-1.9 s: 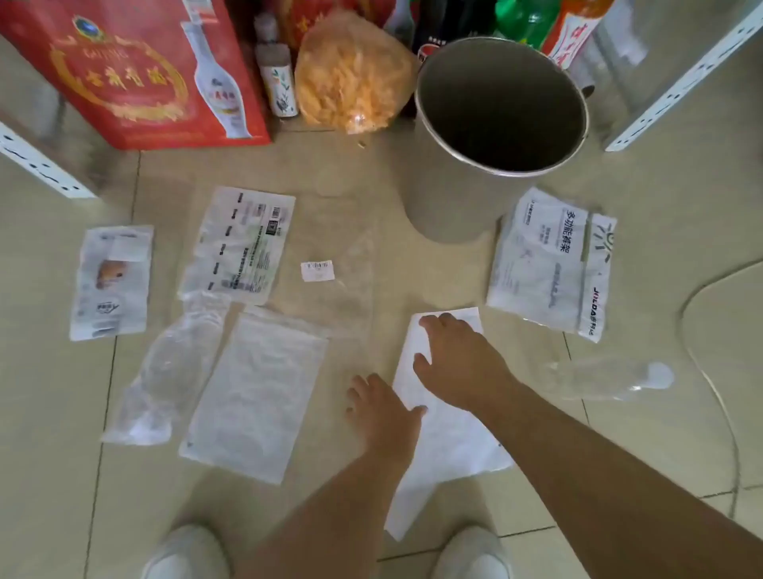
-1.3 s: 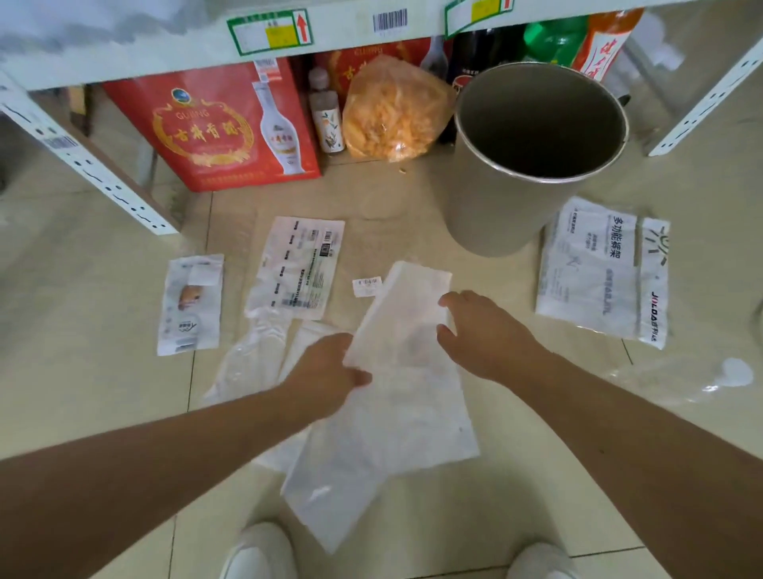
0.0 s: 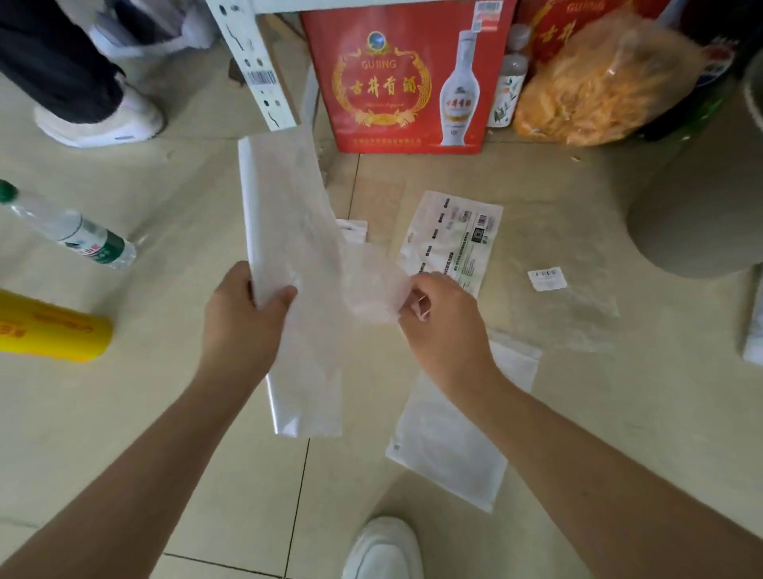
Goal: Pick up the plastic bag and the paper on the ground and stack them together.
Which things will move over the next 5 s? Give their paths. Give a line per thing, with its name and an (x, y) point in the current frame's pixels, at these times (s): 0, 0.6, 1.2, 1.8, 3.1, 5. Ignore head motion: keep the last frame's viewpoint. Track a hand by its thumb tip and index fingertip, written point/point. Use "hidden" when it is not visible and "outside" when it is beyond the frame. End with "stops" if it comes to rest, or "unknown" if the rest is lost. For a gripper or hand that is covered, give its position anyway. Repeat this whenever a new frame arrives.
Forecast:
long translucent white plastic bag: (296, 275) (285, 237) (226, 256) (266, 269) (351, 382) (393, 421)
crumpled clear plastic bag: (372, 284) (312, 250) (258, 252) (297, 275) (340, 251) (359, 248)
small white packet with orange picture: (352, 232) (352, 232) (352, 232) (380, 303) (371, 266) hidden
frosted white zip bag: (459, 430) (459, 430) (459, 430) (459, 430) (459, 430) (400, 318)
left hand: (285, 287)/(271, 291) (273, 272)/(285, 274) (211, 266)/(213, 283) (249, 270)/(253, 288) (358, 284)/(362, 285) (414, 272)/(418, 273)
right hand: (404, 306)/(401, 307) (339, 289)/(319, 273) (365, 380)/(360, 345) (391, 370)/(384, 367) (365, 342)/(364, 339) (400, 298)/(386, 271)

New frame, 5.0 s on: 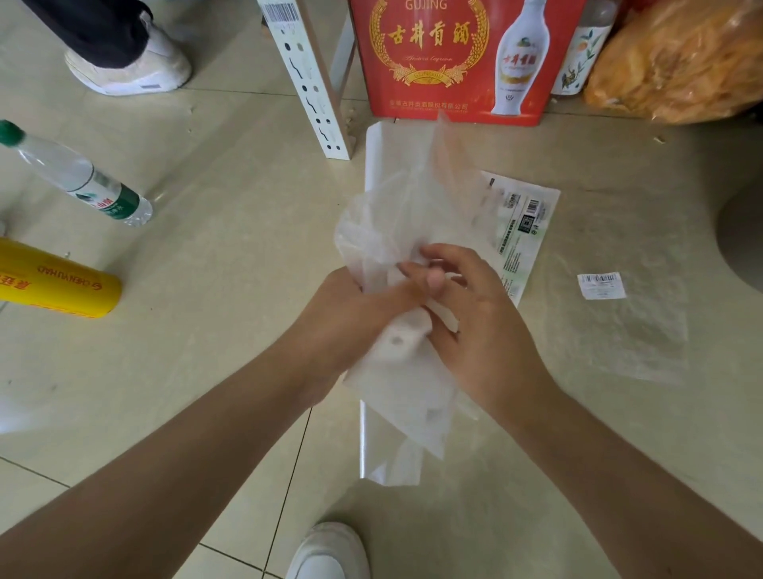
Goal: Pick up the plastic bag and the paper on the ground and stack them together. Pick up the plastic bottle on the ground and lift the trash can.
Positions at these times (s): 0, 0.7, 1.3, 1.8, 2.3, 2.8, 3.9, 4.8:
long translucent white plastic bag: (387, 448) (346, 435) (388, 430) (553, 439) (476, 446) (442, 441) (703, 546) (676, 517)
crumpled clear plastic bag: (364, 233) (345, 247) (375, 240) (512, 200) (467, 241) (430, 242) (700, 294) (669, 308)
frosted white zip bag: (411, 322) (383, 326) (411, 314) (503, 198) (475, 230) (449, 213) hidden hidden
white packet with green and black print: (513, 233) (508, 238) (525, 227) (580, 276) (560, 305) (518, 296) outside outside
clear bag with barcode sticker: (614, 285) (614, 285) (614, 285) (614, 285) (614, 285) (611, 315) (670, 360) (650, 376)
left hand: (435, 268)/(441, 269) (361, 288)/(366, 301) (401, 274)/(404, 287) (578, 233)/(595, 274) (490, 313)/(504, 312) (457, 310)/(467, 308) (725, 398)/(718, 386) (680, 385)/(677, 403)
right hand: (415, 297)/(402, 262) (487, 319)/(496, 308) (536, 264)/(530, 266) (540, 383)/(539, 386) (610, 359)/(626, 318) (638, 357)/(634, 352) outside/(755, 431) outside

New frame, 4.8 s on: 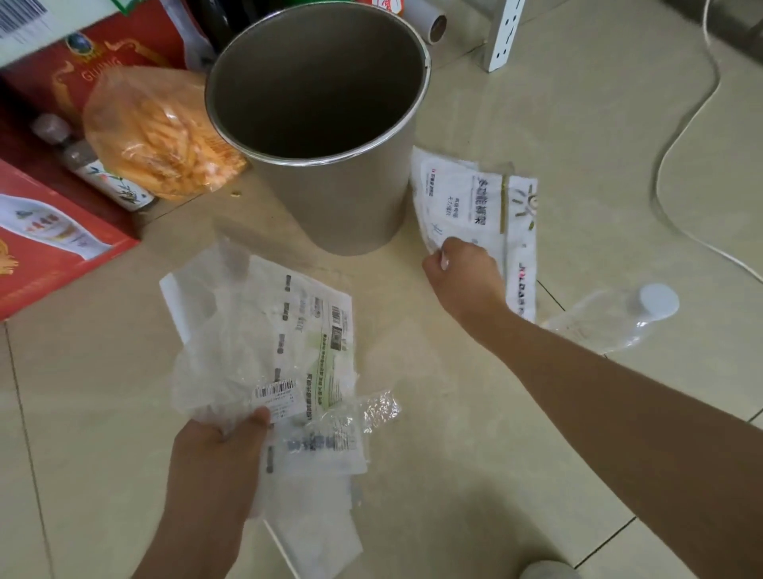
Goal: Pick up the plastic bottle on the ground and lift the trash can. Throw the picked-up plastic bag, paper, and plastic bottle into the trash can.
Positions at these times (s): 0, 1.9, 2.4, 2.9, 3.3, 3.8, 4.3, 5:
long translucent white plastic bag: (312, 519) hidden hidden hidden (252, 232) (114, 226) outside hidden
white pants-hanger packaging bag: (477, 233) hidden hidden hidden (341, 299) (282, 294) (202, 329) outside
clear plastic bottle with white cap: (610, 320) (610, 320) (554, 326) (459, 336) (317, 351) (204, 363) (45, 373) hidden
gray trash can with metal rim: (324, 125) (324, 125) (324, 125) (324, 125) (324, 125) (324, 125) (325, 120) (389, 329)

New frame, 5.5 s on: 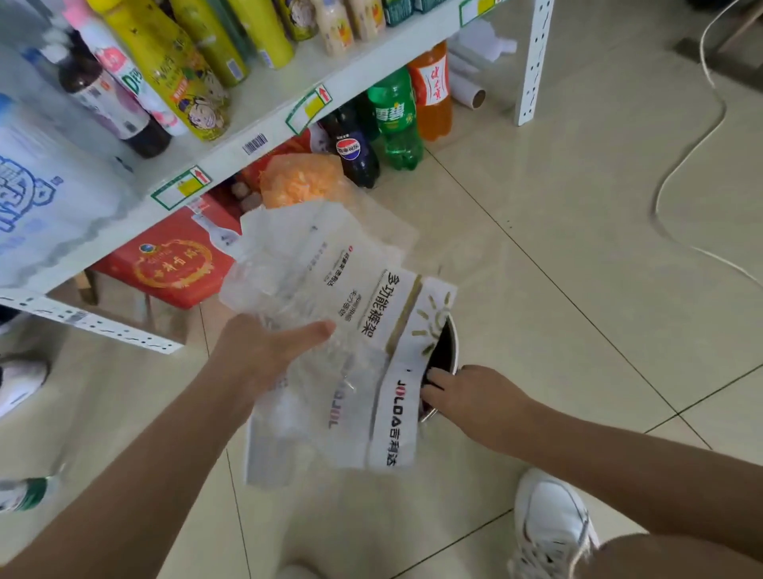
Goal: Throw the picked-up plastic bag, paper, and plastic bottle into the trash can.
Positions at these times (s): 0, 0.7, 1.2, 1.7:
long translucent white plastic bag: (268, 448) (342, 324) (346, 331) (349, 337)
white pants-hanger packaging bag: (352, 346) (384, 313) (386, 319) (388, 325)
clear plastic bottle with white cap: (304, 340) (408, 350) (410, 348) (412, 345)
gray trash can with metal rim: (439, 358) (370, 358) stops
left hand: (345, 320)/(317, 334) (387, 376)/(386, 370) unknown

